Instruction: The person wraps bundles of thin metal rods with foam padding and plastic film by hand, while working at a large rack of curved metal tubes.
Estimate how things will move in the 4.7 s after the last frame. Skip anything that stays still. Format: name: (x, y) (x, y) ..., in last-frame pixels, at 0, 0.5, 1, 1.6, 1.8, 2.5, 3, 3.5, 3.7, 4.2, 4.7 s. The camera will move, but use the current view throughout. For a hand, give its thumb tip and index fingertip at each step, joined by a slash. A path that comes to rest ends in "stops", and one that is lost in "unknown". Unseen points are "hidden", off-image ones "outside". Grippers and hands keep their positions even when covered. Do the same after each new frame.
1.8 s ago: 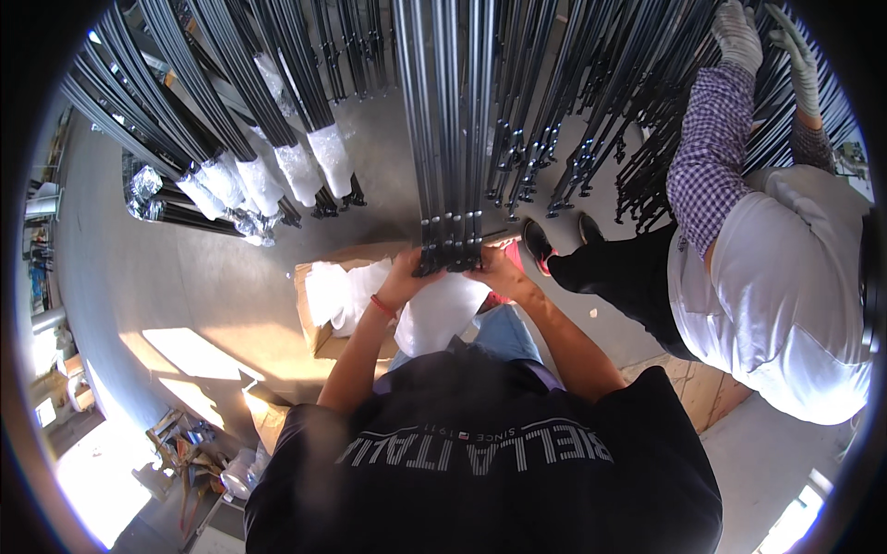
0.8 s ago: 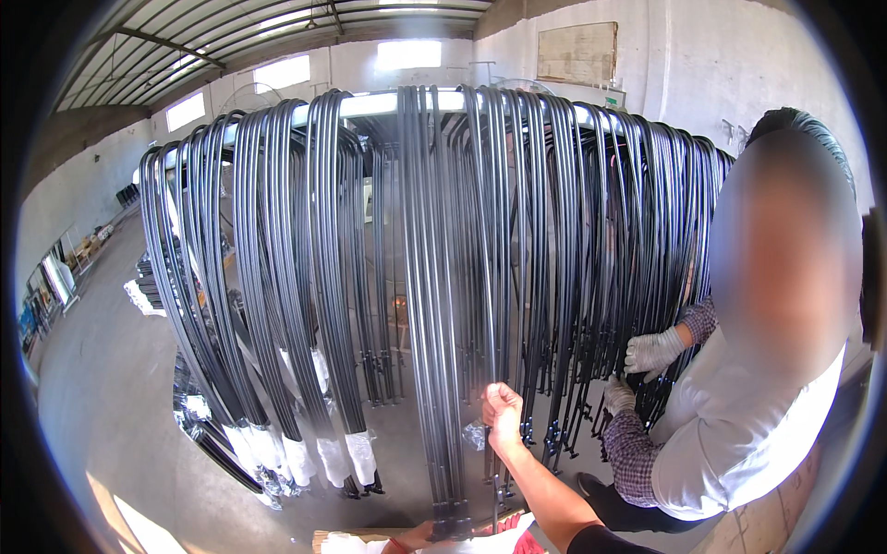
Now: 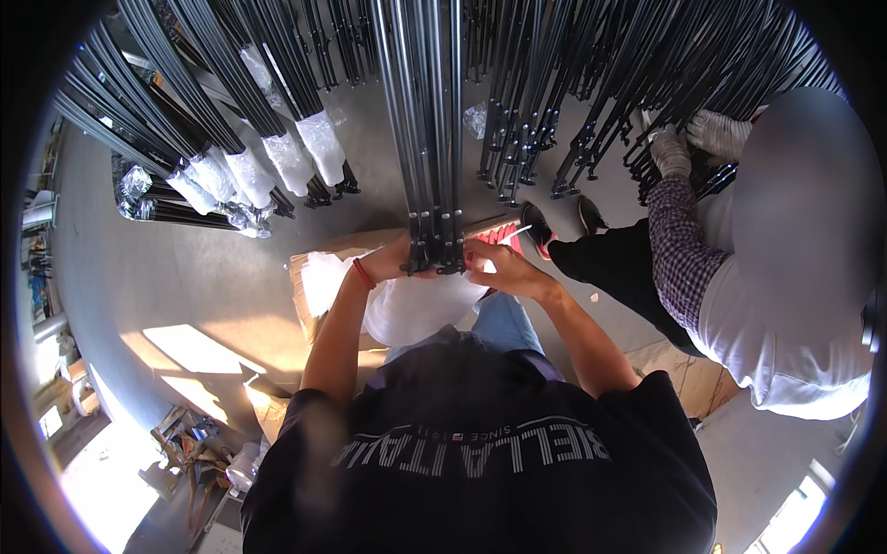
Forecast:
bundle of curved black metal tubes: (424, 138) (431, 133) (430, 132) (432, 123) (431, 126) (427, 115) (421, 120) (426, 120) (426, 118) (419, 115) (411, 107)
white foam sheet: (424, 302) (452, 280) (448, 269) (453, 248) (453, 251) (449, 262) (447, 272) (445, 272) (444, 270) (441, 261) (441, 257)
left hand: (434, 280)/(451, 246) (436, 273)/(446, 244) (419, 242)/(444, 230) (414, 227)/(431, 222) (410, 224)/(428, 218) (416, 219)/(444, 197) (415, 229)/(431, 218) (425, 232)/(447, 205) (423, 230)/(443, 207) (415, 226)/(435, 203) (409, 214)/(422, 203)
right hand: (475, 278)/(461, 254) (477, 234)/(475, 230) (469, 221)/(472, 221) (472, 204)/(474, 203) (471, 203)/(472, 203) (468, 202)/(470, 199) (467, 209)/(468, 206) (460, 227)/(461, 208) (460, 221)/(464, 210) (451, 213)/(454, 198) (443, 206)/(443, 183)

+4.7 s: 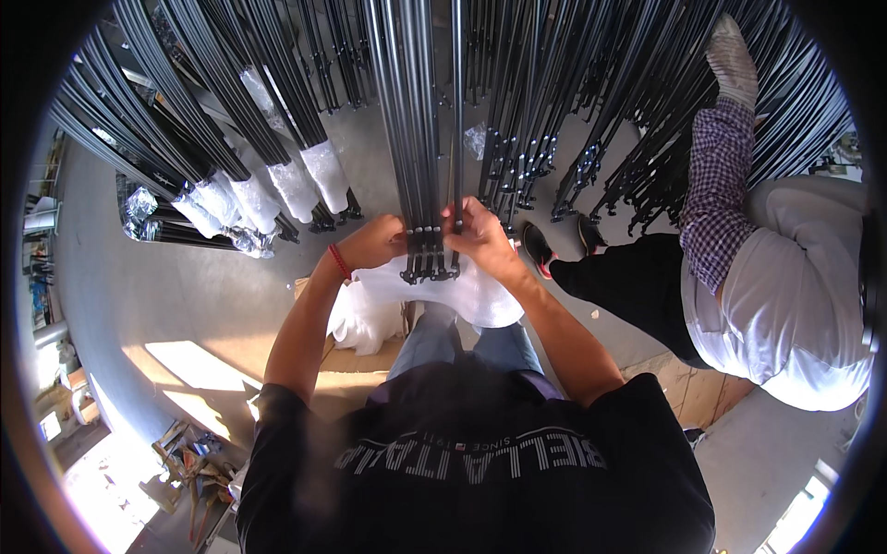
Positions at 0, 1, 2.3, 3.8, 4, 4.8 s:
bundle of curved black metal tubes: (413, 141) (410, 127) (350, 5) (424, 174) (416, 172) (403, 154)
white foam sheet: (443, 291) (454, 293) (467, 270) (429, 277) (429, 277) (432, 266)
left hand: (412, 249)/(425, 238) (419, 264)/(436, 224) (410, 246)/(430, 211) (415, 235)/(443, 203) stops

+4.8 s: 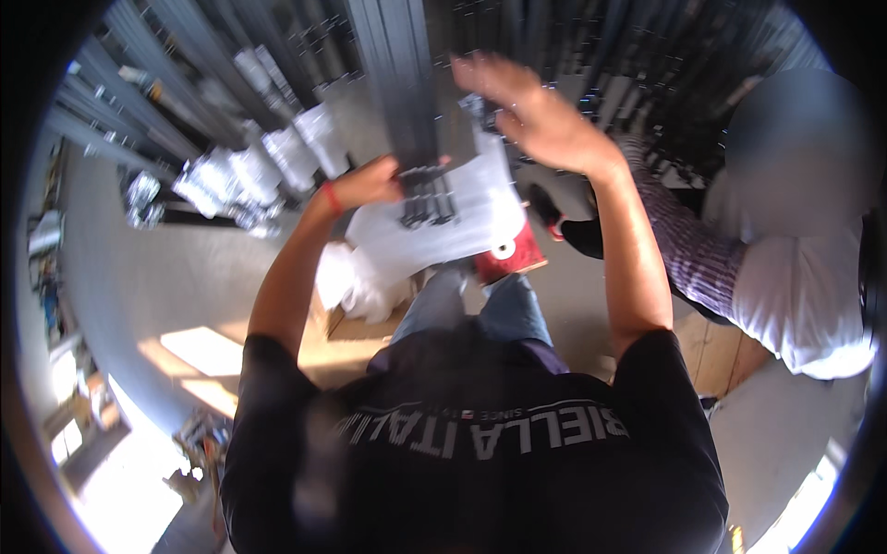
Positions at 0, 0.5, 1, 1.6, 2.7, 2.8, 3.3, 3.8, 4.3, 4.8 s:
bundle of curved black metal tubes: (405, 111) (421, 148) (418, 134) (416, 106) (403, 81) (403, 85) (410, 99) (412, 104) (420, 91) (418, 89)
left hand: (418, 195)/(445, 161) (414, 197)/(444, 159) (423, 189)/(435, 170) (404, 194)/(418, 169) (416, 161)/(428, 136) (427, 138)/(437, 130) (435, 142)/(442, 134) (432, 146)/(442, 138) stops
right hand: (503, 111)/(468, 67) (451, 178)/(452, 173) (450, 176)/(453, 171) (454, 183)/(452, 183) (450, 176)/(447, 181) (451, 180)/(449, 181) (455, 180)/(453, 180) (452, 179)/(453, 177) (457, 187)/(458, 179) (459, 187)/(458, 182)

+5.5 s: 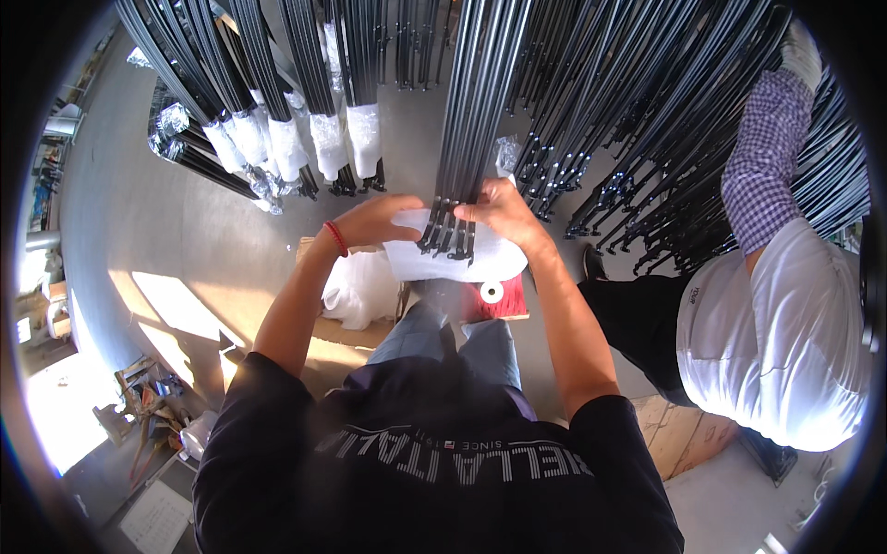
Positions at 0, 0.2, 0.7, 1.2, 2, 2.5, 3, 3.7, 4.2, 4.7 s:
bundle of curved black metal tubes: (470, 130) (465, 138) (467, 145) (468, 151) (476, 121) (482, 95) (465, 112) (469, 125) (477, 126) (458, 135)
white foam sheet: (455, 253) (453, 253) (453, 256) (454, 257) (446, 270) (440, 268) (442, 266) (448, 266) (471, 268) (459, 263)
left hand: (417, 236)/(422, 214) (418, 229)/(421, 213) (417, 235)/(410, 225) (423, 226)/(418, 221) (415, 221)/(413, 219) (411, 229)/(406, 226) (459, 206)/(492, 186) (470, 221)/(486, 213) (465, 229)/(487, 220) (455, 222)/(469, 213)
right hand: (455, 212)/(455, 204) (446, 210)/(445, 197) (439, 204)/(441, 194) (440, 203)/(438, 193) (444, 216)/(443, 201) (448, 217)/(445, 206) (473, 226)/(471, 205) (504, 234)/(505, 221) (513, 219)/(509, 220) (510, 223)/(516, 203)

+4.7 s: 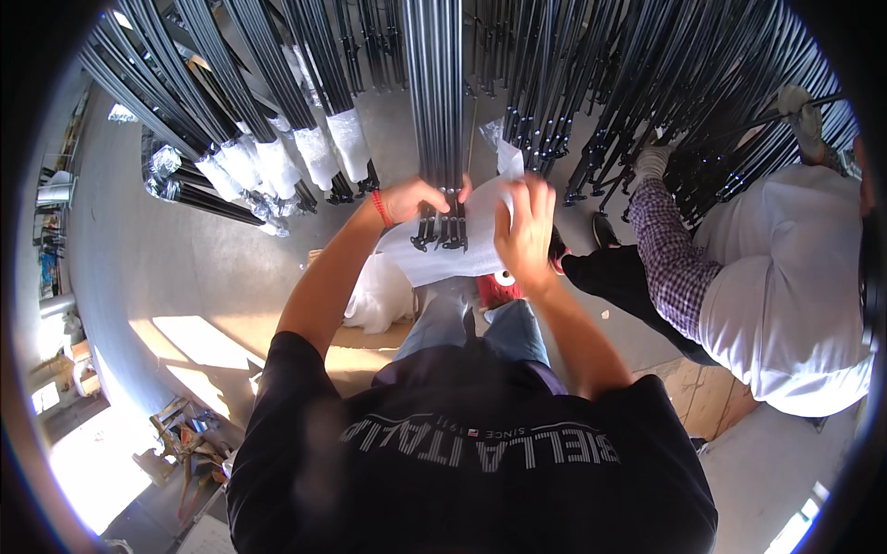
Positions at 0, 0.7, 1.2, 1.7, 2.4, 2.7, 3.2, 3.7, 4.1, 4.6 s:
bundle of curved black metal tubes: (438, 125) (451, 130) (456, 125) (455, 132) (464, 123) (459, 130) (462, 138) (450, 97) (441, 58) (440, 47)
white foam sheet: (460, 249) (441, 234) (435, 236) (447, 252) (496, 269) (501, 243) (525, 225) (532, 219) (529, 212) (539, 201)
left hand: (449, 210)/(463, 198) (431, 230)/(462, 174) (440, 219)/(473, 176) (427, 229)/(475, 178) (448, 237)/(466, 205) (448, 251)/(452, 204) (438, 249)/(457, 217) (442, 243)/(457, 222) (441, 241)/(458, 224) (450, 238)/(461, 213)
right hand: (505, 202)/(507, 182) (436, 227)/(486, 195) (445, 226)/(487, 192) (509, 185)/(486, 162) (496, 236)/(498, 226) (530, 209)/(524, 186) (462, 248)/(444, 250) (451, 258)/(465, 264) (450, 246)/(470, 246) (449, 245)/(472, 234)

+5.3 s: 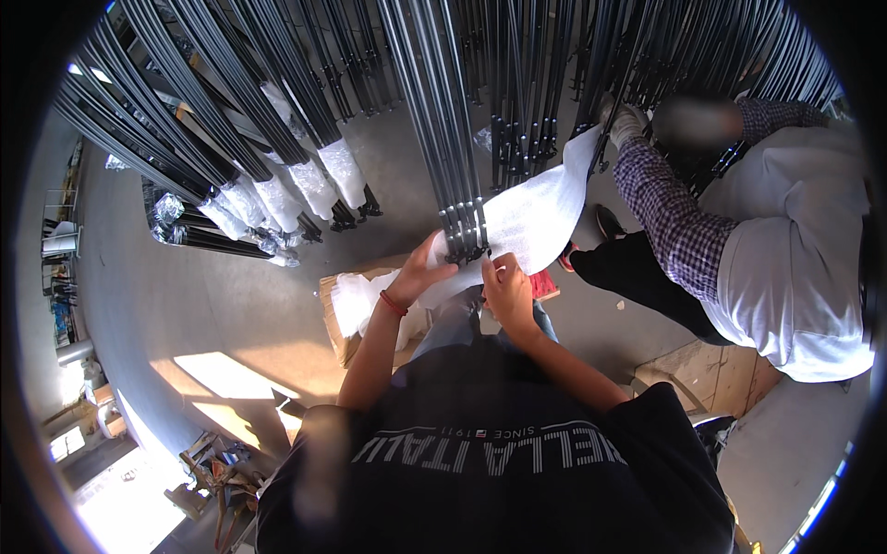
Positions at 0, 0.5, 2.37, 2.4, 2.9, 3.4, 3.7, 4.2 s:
bundle of curved black metal tubes: (441, 132) (405, 83) (443, 136) (442, 135) (440, 134) (438, 137) (441, 147) (440, 152)
white foam sheet: (521, 224) (525, 204) (532, 218) (531, 217) (530, 215) (528, 217) (528, 218) (521, 212)
left hand: (456, 268)/(456, 231) (451, 265)/(455, 238) (449, 272)/(459, 255) (448, 273)/(459, 257) (443, 269)/(457, 253) (445, 269)/(454, 254) (457, 272)/(461, 250) (454, 263)/(458, 245)
right hand: (488, 263)/(493, 271) (464, 259)/(472, 265) (456, 268)/(464, 273) (456, 268)/(463, 273) (461, 274)/(467, 276) (483, 263)/(498, 252) (474, 260)/(484, 263) (499, 251)/(500, 251)

